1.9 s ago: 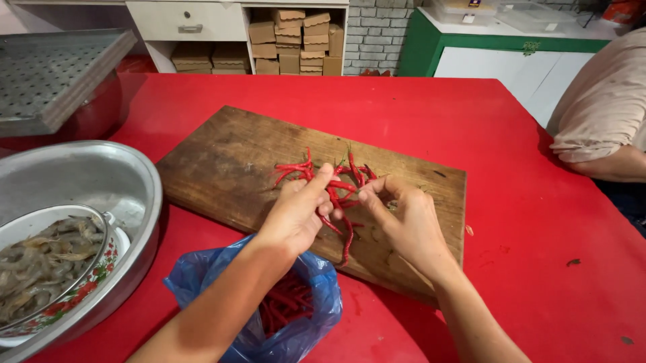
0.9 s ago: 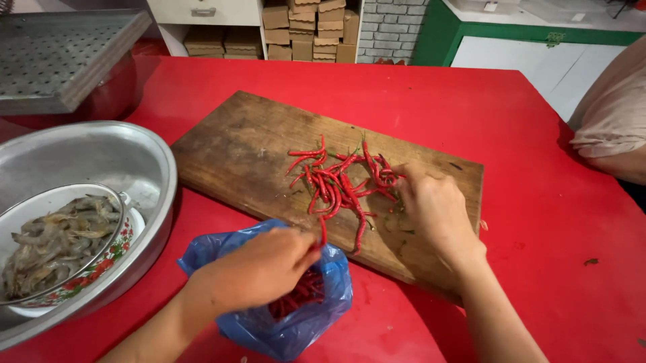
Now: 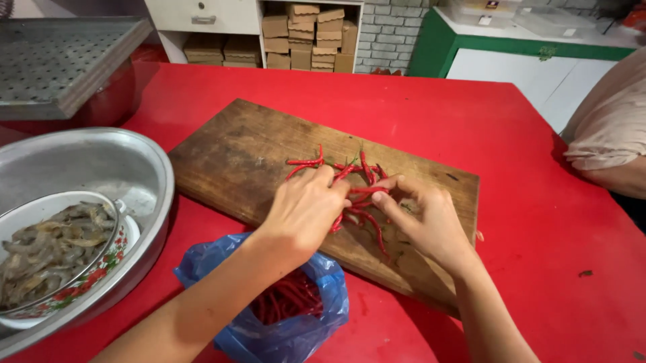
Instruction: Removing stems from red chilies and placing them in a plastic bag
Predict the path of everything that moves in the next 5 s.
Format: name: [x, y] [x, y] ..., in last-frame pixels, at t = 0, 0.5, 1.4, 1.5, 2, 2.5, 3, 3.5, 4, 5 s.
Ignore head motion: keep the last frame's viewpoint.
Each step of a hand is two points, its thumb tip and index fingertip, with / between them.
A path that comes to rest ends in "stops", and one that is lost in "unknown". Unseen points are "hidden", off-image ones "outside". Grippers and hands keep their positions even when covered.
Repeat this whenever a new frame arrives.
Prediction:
red chili: [365, 191] [344, 172] [340, 192] [344, 195] hidden hidden hidden hidden hidden hidden
red chili: hidden hidden hidden hidden hidden hidden [369, 188] [324, 187] hidden hidden
red chili: hidden hidden hidden hidden hidden hidden [350, 229] [350, 229] [350, 229] [360, 195]
left hand: [347, 204]/[343, 187] [360, 188]/[353, 184] [345, 186]/[346, 198] [343, 184]/[344, 198] [277, 281]/[280, 278] [351, 232]/[334, 237] [371, 199]/[371, 195] [321, 204]/[318, 198] [282, 285]/[285, 288] [358, 201]/[353, 195]
right hand: [375, 201]/[372, 193] [367, 198]/[365, 182] [367, 212]/[361, 213] [368, 216]/[364, 219] [372, 203]/[370, 181] [364, 215]/[375, 209] [389, 185]/[396, 182] [398, 184]/[399, 189] [385, 219]/[361, 195] [377, 201]/[373, 197]

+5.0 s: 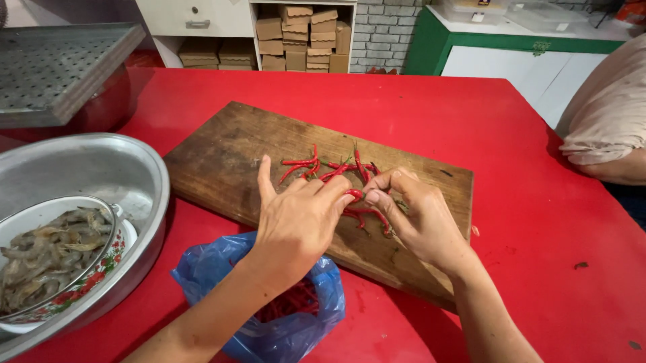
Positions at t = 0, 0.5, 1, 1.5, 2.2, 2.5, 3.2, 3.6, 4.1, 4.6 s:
red chili: [352, 194] [350, 218] hidden hidden hidden hidden hidden hidden hidden hidden
red chili: hidden hidden hidden hidden hidden [327, 171] [353, 176] [346, 184] [333, 150] [315, 241]
left hand: [351, 199]/[346, 193] [345, 217]/[346, 227] [286, 281]/[277, 281] [258, 285]/[266, 269] [309, 271]/[285, 265] [321, 201]/[319, 197] [351, 190]/[343, 191] [349, 192]/[348, 185] [327, 149]/[336, 147] [301, 240]/[303, 236]
right hand: [369, 199]/[365, 195] [370, 217]/[366, 226] [387, 205]/[374, 193] [324, 293]/[307, 267] [319, 187]/[324, 182] [342, 181]/[341, 174] [363, 175]/[368, 170] [357, 187]/[359, 179] [371, 187]/[371, 183] [338, 170]/[340, 167]

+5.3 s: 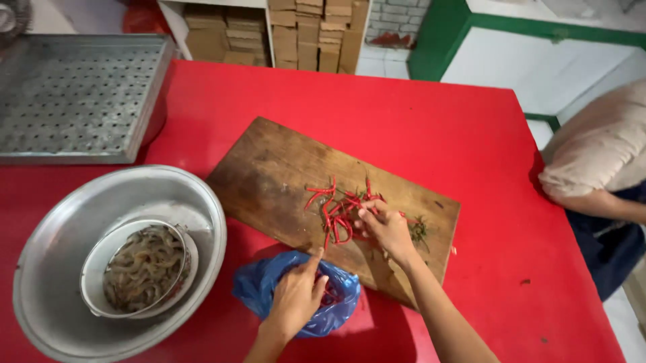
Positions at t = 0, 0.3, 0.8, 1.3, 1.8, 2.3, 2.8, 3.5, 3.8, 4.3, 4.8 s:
red chili: [353, 205] [347, 228] [339, 228] [305, 259] hidden hidden hidden hidden hidden hidden hidden
bunch of red chilies: hidden hidden hidden hidden hidden hidden [367, 246] [320, 232] [344, 248] [369, 246] [370, 248]
left hand: [325, 276]/[324, 251] [351, 243]/[347, 236] [350, 227]/[351, 225] [320, 266]/[319, 270] [284, 297]/[288, 282] [347, 273]/[347, 256] [355, 255]/[362, 245] [324, 234]/[325, 239] [347, 247]/[345, 250] [370, 235]/[368, 246] [379, 240]/[374, 249]
right hand: [360, 211]/[359, 211] [356, 233]/[347, 222] [357, 240]/[357, 241] [392, 237]/[391, 234] [383, 236]/[385, 233] [377, 231]/[381, 226] [377, 253]/[377, 251] [366, 217]/[366, 222] [366, 234]/[366, 232] [380, 241]/[382, 240] [382, 253]/[380, 251]

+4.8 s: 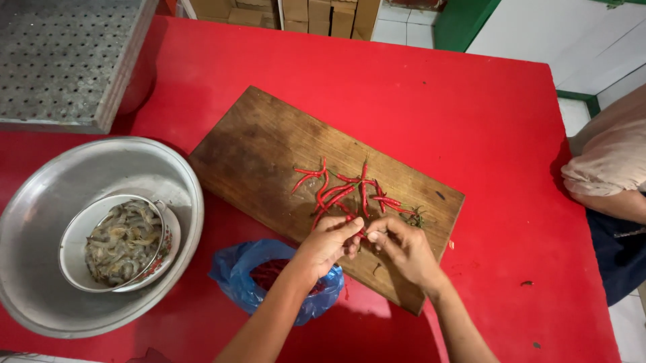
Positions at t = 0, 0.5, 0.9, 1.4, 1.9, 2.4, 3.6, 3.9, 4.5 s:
bunch of red chilies: [356, 230] [325, 233] hidden hidden hidden hidden hidden hidden hidden
red chili: hidden hidden hidden hidden hidden hidden [351, 201] [371, 202] [365, 231]
left hand: [366, 219]/[363, 229] [326, 230]/[329, 241] [278, 277]/[281, 273] [286, 282]/[285, 251] [328, 234]/[321, 212] [342, 226]/[337, 221] [344, 216]/[338, 192] [366, 208]/[362, 203] [345, 207]/[355, 199]
right hand: [368, 236]/[366, 234] [404, 220]/[399, 215] [368, 232]/[368, 221] [327, 225]/[329, 216] [364, 218]/[364, 209] [365, 227]/[367, 221] [368, 201]/[366, 195] [386, 203]/[384, 199] [392, 202]/[386, 200]

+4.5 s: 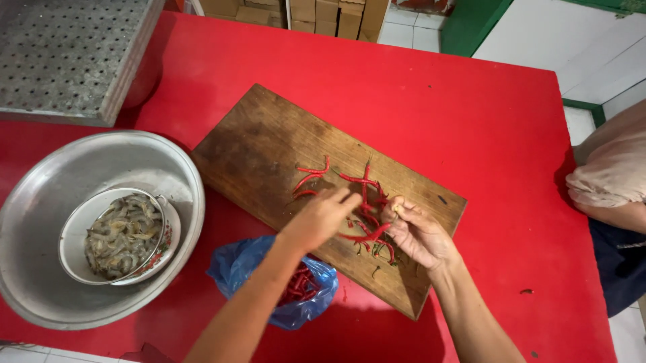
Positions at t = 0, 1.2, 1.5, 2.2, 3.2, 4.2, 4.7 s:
red chili: [367, 236] [350, 209] [338, 214] hidden hidden hidden hidden
red chili: [305, 193] [305, 193] [305, 193] [305, 193] [305, 193] [329, 184] [341, 180]
left hand: [349, 211]/[358, 203] [357, 212]/[356, 215] [339, 220]/[341, 229] [280, 291]/[287, 255] [319, 241]/[309, 243] [329, 208]/[328, 192] [351, 194]/[348, 191]
right hand: [396, 208]/[390, 206] [376, 209]/[372, 209] [403, 223]/[397, 222] [331, 275]/[322, 266] [341, 214]/[345, 207] [295, 277]/[291, 274] [357, 219]/[360, 209]

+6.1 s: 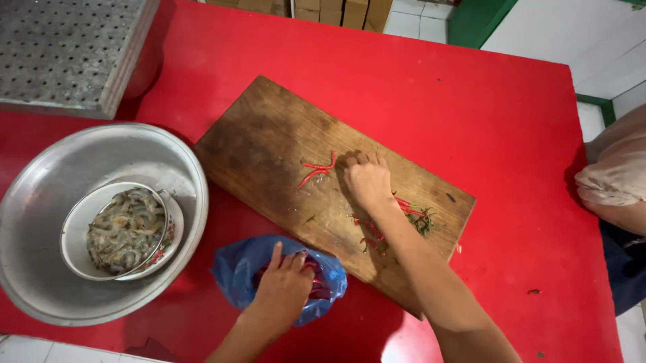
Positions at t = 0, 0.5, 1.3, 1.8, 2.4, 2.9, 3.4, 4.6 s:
bunch of red chilies: hidden [361, 191] [340, 213] [332, 222] [338, 255] [314, 262] [303, 269] hidden
left hand: [306, 280]/[306, 273] [357, 214]/[351, 187] [338, 213]/[347, 212] [332, 211]/[337, 220] [341, 241]/[340, 255] [320, 254]/[319, 268] [291, 280]/[295, 278] [364, 237]/[374, 230]
right hand: [350, 171]/[353, 166] [365, 195]/[364, 188] [382, 228]/[376, 225] [355, 222]/[355, 215] [362, 244]/[356, 245] [411, 264]/[416, 265] [396, 229]/[408, 234] [390, 252]/[388, 252]

